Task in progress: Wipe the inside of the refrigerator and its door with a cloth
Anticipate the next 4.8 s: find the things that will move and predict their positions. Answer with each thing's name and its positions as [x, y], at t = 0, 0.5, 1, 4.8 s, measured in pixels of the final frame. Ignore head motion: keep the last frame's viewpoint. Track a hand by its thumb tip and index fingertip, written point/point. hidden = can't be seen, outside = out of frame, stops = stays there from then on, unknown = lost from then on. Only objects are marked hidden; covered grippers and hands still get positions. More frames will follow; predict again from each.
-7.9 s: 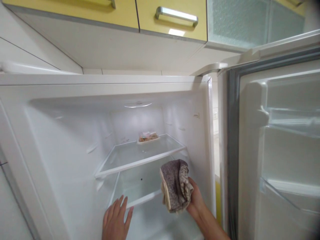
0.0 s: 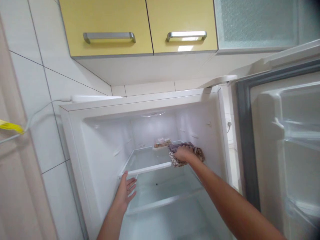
gray and cream patterned cloth: [186, 153] [178, 145] [182, 147] hidden
right hand: [174, 155]/[178, 151] [170, 144]/[173, 143] [174, 148]/[177, 149] [184, 161]/[179, 158]

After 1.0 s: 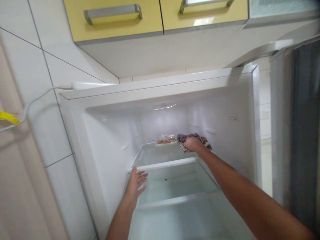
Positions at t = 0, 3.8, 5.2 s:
gray and cream patterned cloth: [194, 142] hidden [147, 147]
right hand: [185, 143]/[187, 144] [196, 158]/[191, 154] [205, 163]/[199, 153]

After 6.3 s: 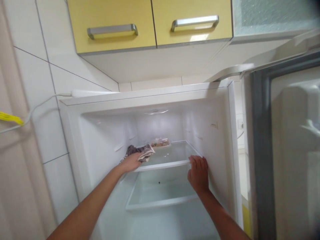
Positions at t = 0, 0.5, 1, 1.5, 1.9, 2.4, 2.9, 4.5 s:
gray and cream patterned cloth: [139, 153] [132, 146] [121, 150] [133, 138] [135, 137] [128, 144] [98, 141] [146, 124]
left hand: [141, 163]/[148, 157] [132, 164]/[133, 171] [125, 171]/[127, 161] [138, 150]/[138, 150] [140, 149]/[140, 149] [136, 159]/[135, 158] [108, 164]/[119, 149] [162, 124]/[159, 119]

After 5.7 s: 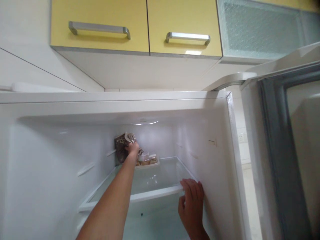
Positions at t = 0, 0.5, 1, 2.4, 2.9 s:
gray and cream patterned cloth: hidden [168, 145] [175, 151] [180, 145] [182, 147]
right hand: [187, 197]/[180, 184] [187, 197]/[181, 184] [189, 200]/[181, 183] [170, 147]/[170, 142] [175, 151]/[173, 145]

